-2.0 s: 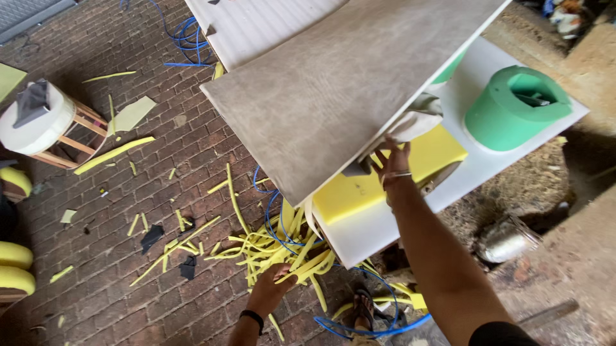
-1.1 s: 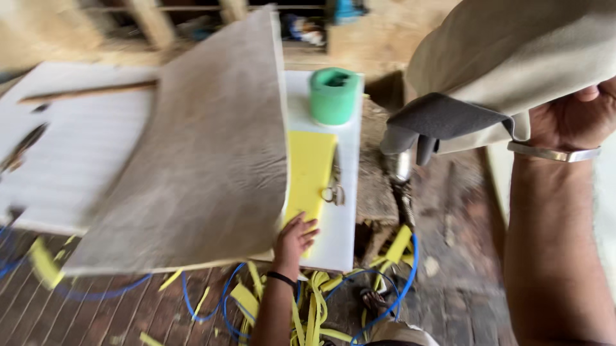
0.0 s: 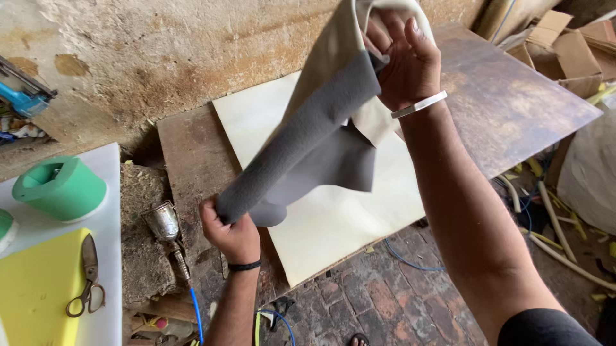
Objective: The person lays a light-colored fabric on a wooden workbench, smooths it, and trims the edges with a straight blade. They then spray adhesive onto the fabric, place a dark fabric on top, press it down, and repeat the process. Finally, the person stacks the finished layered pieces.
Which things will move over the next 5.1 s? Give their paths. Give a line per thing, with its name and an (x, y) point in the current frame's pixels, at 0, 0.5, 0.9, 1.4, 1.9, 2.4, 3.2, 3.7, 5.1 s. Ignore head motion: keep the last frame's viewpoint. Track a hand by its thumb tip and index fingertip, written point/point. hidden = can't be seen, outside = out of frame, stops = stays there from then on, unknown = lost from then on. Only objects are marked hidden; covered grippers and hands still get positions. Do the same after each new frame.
light grey leather-like fabric with dark backing: (322, 120) (317, 159) (320, 143) (338, 114) (350, 124) (336, 172) (334, 176) (339, 179) (336, 168)
left hand: (237, 197)/(230, 201) (356, 202)/(351, 194) (330, 206)/(333, 226) (264, 123)/(266, 120) (296, 195)/(294, 199) (290, 244)/(287, 254) (282, 246)/(280, 255) (280, 246)/(273, 253) (346, 232)/(334, 215)
right hand: (408, 28)/(377, 27) (345, 195)/(342, 201) (359, 137)/(353, 136) (404, 49)/(395, 56) (420, 83)/(417, 85) (433, 179)/(433, 177) (436, 184)/(439, 188) (440, 181)/(445, 189) (442, 186)/(452, 191)

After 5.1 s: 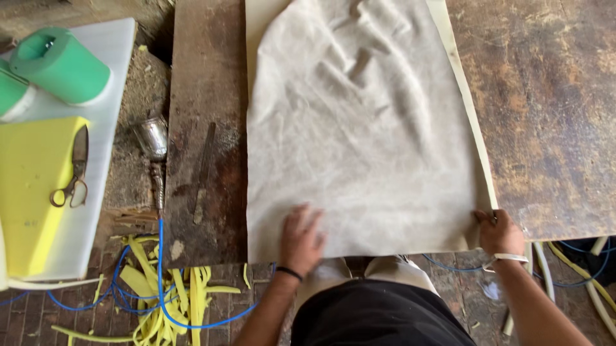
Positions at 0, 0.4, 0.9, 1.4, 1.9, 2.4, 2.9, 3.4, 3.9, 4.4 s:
light grey leather-like fabric with dark backing: (364, 130) (373, 134) (355, 135) (347, 143) (341, 133) (356, 124) (356, 124) (356, 124) (359, 104) (361, 94)
left hand: (325, 235)/(318, 212) (317, 166)/(308, 142) (329, 137)/(320, 110) (341, 146)/(335, 121) (398, 199)/(398, 166) (350, 213)/(348, 183) (347, 133)/(341, 109) (303, 78)/(285, 59) (278, 36)/(273, 13) (280, 23)/(254, 15)
right hand: (479, 213)/(489, 220) (482, 216)/(496, 222) (446, 118)/(463, 112) (453, 85)/(460, 87) (480, 201)/(491, 206) (391, 202)/(393, 180) (374, 136)/(385, 115) (412, 61)/(431, 40) (416, 62)/(435, 39) (424, 46)/(426, 34)

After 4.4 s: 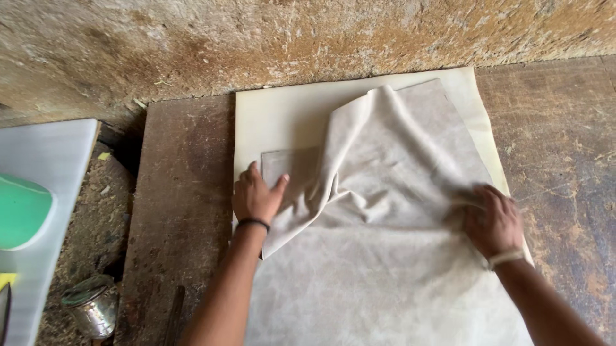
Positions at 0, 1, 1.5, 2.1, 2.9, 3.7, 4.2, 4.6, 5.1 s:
light grey leather-like fabric with dark backing: (380, 221) (354, 219) (363, 206) (365, 202) (348, 201) stops
left hand: (287, 173)/(253, 159) (234, 124)/(223, 122) (229, 121)/(222, 127) (304, 160)/(304, 131) (298, 113)/(281, 87) (384, 187)/(372, 149) (406, 301)/(397, 252) outside outside
right hand: (472, 207)/(474, 191) (420, 106)/(429, 103) (454, 84)/(460, 80) (455, 84)/(464, 82) (325, 203)/(319, 176) (408, 154)/(415, 127) (426, 305)/(465, 281) outside outside

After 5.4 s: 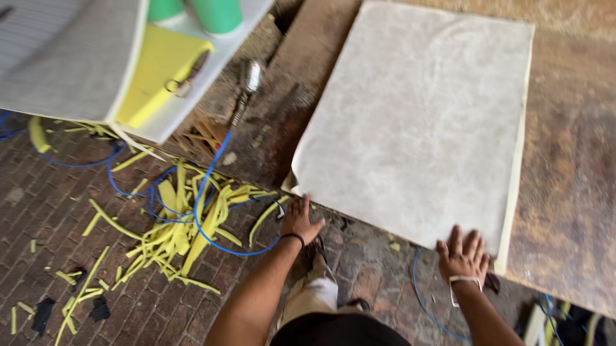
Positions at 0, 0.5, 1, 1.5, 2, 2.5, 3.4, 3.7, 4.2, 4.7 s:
light grey leather-like fabric with dark backing: (424, 125) (421, 123) (407, 139) (374, 98) stops
cream foam sheet: (424, 125) (424, 125) (403, 131) (374, 98) stops
long straight metal blade: hidden hidden (272, 128) (285, 115) (283, 98) (454, 180) (500, 102) (528, 80) (531, 64) (530, 61)
left hand: (323, 221)/(305, 192) (289, 195)/(281, 188) (315, 163)/(303, 174) (274, 134)/(263, 125) (286, 118)/(284, 118) (424, 197)/(421, 192) (471, 37)/(463, 20) (522, 62)/(523, 47) (524, 58)/(524, 45) (522, 57)/(524, 43)
right hand: (441, 242)/(461, 225) (445, 247)/(465, 232) (400, 226)/(422, 216) (364, 193)/(385, 180) (366, 201)/(378, 191) (448, 204)/(446, 200) (488, 129)/(494, 131) (518, 102)/(528, 99) (529, 86)/(535, 81) (529, 84)/(529, 82)

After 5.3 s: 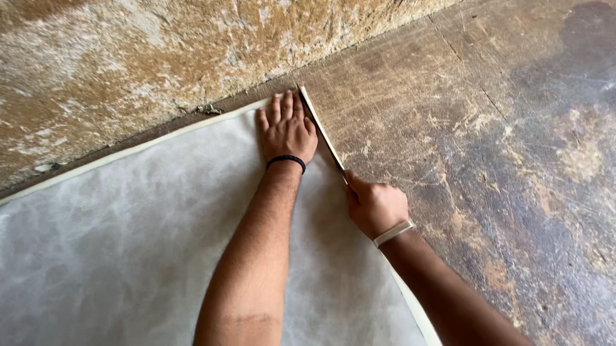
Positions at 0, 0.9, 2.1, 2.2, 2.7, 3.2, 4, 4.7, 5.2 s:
light grey leather-like fabric with dark backing: (183, 255) (183, 255) (183, 255) (183, 255) (183, 255) (183, 255) (183, 255) (183, 255) (222, 305)
cream foam sheet: (183, 255) (183, 255) (183, 255) (183, 255) (183, 255) (183, 255) (183, 255) (183, 255) (222, 305)
long straight metal blade: (324, 136) (358, 214) outside outside outside outside outside outside (411, 298)
long cream foam strip: hidden (352, 241) (352, 241) (352, 241) (352, 241) (352, 241) (429, 264) outside outside
left hand: (307, 118)/(294, 91) (370, 263)/(351, 226) outside/(407, 334) outside/(410, 343) outside outside outside outside outside
right hand: (351, 188)/(347, 175) (392, 283)/(387, 263) outside outside outside outside outside outside outside

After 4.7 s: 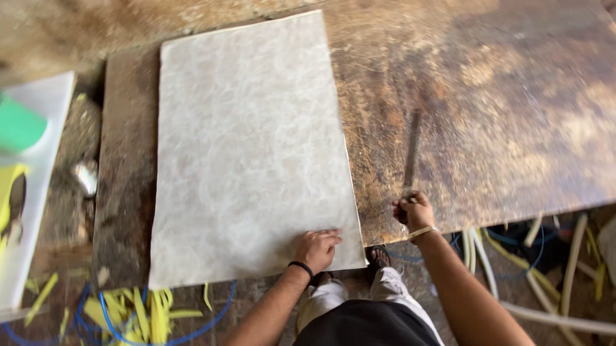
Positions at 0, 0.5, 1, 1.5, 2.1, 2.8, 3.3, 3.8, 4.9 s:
light grey leather-like fabric with dark backing: (252, 149) (258, 139) (267, 128) (338, 115) (298, 152) (273, 156) stops
cream foam sheet: (252, 149) (258, 139) (267, 128) (338, 115) (298, 152) (273, 156) stops
long straight metal blade: (412, 156) (349, 113) (365, 69) (476, 69) (333, 199) (380, 182) (411, 133) (409, 73) (426, 129)
left hand: (332, 242)/(339, 241) (325, 250)/(332, 258) (302, 226)/(304, 227) (290, 213)/(282, 200) (178, 246)/(184, 238) (246, 189)/(221, 176) (358, 136)/(344, 115) (394, 66)/(387, 48) (398, 61)/(392, 47)
right hand: (401, 197)/(404, 194) (360, 153)/(357, 158) (335, 110)/(335, 114) (424, 63)/(421, 64) (312, 242)/(315, 246) (386, 228)/(388, 219) (422, 174)/(424, 170) (419, 107)/(422, 93) (442, 164)/(441, 143)

